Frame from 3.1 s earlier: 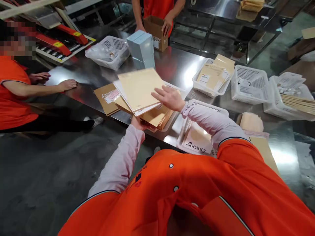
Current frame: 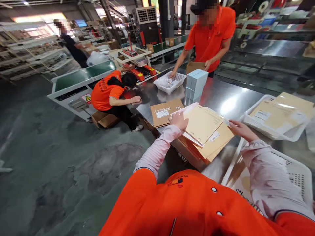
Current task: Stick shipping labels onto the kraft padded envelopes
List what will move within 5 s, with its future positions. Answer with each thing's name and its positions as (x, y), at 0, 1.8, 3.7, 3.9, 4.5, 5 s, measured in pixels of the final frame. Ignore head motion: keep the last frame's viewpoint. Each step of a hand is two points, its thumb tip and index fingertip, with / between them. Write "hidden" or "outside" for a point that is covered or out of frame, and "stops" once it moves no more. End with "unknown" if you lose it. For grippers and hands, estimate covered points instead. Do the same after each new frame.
bunch of white 'beauty' packets: hidden (256, 170) (252, 173) (253, 171) (274, 170) (259, 170)
left hand: (187, 119)/(184, 116) (298, 173)/(297, 171) (267, 146)/(259, 144) (266, 143)/(258, 141) (269, 164)/(264, 159) (253, 181)/(255, 181)
right hand: (228, 122)/(225, 121) (269, 211)/(266, 211) unknown

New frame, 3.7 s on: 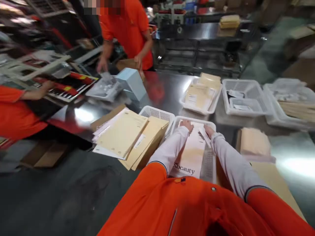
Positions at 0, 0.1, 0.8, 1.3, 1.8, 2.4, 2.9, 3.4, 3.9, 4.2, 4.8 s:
bunch of white 'beauty' packets: (191, 152) (192, 150) (190, 150) (188, 151) (186, 152) (186, 152) (186, 152) (187, 144) stops
strip of shipping labels: hidden hidden hidden (215, 152) (215, 153) (215, 153) (215, 154) (236, 158) (274, 229) outside outside
left hand: (195, 125)/(191, 126) (194, 123)/(190, 123) (182, 149)/(182, 144) (178, 167)/(181, 165) (184, 172)/(182, 152) (186, 173)/(183, 155) (187, 174)/(184, 155) (216, 152)/(217, 150) (277, 227)/(270, 224) outside outside

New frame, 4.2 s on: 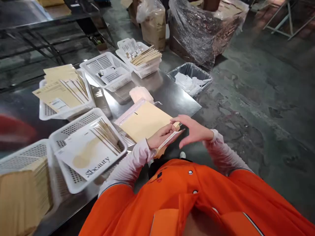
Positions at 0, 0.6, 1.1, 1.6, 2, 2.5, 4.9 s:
strip of shipping labels: (167, 139) (189, 106) (179, 79) (191, 107) (197, 133) (191, 155) (176, 144)
kraft padded envelope with pink flap: (145, 123) (145, 123) (145, 123) (145, 123) (145, 123) (145, 123) (181, 105)
left hand: (180, 135)/(174, 136) (161, 93)/(156, 98) (159, 61)/(158, 70) (188, 101)/(179, 104) (193, 134)/(182, 135) (177, 159)/(175, 159) (161, 141)/(163, 148)
right hand: (177, 143)/(171, 123) (190, 108)/(186, 109) (182, 73)/(181, 79) (192, 101)/(191, 103) (197, 124)/(196, 124) (189, 148)/(188, 146) (181, 96)/(180, 94)

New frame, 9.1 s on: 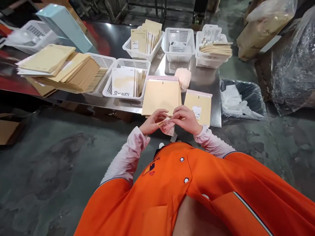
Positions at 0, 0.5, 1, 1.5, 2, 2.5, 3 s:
strip of shipping labels: (167, 127) (161, 120) (161, 127) (161, 121) (166, 116) (166, 120) (161, 120)
kraft padded envelope with pink flap: (161, 96) (161, 96) (163, 97) (199, 99) (203, 108) stops
left hand: (168, 123)/(167, 116) (159, 126)/(158, 127) (156, 128)/(157, 128) (154, 106)/(152, 109) (151, 95)/(146, 91) (161, 112)/(159, 118) (165, 133)/(163, 133)
right hand: (169, 120)/(171, 120) (165, 95)/(167, 95) (169, 95)/(178, 90) (208, 94)/(214, 92) (165, 112)/(163, 112) (162, 113)/(162, 112) (162, 95)/(165, 92)

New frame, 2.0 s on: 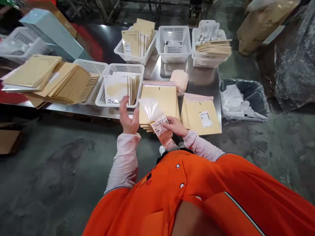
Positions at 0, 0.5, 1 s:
left hand: (143, 107)/(138, 101) (155, 123)/(155, 128) (161, 143)/(160, 141)
right hand: (159, 124)/(158, 122) (157, 123)/(157, 122) (158, 101)/(161, 97)

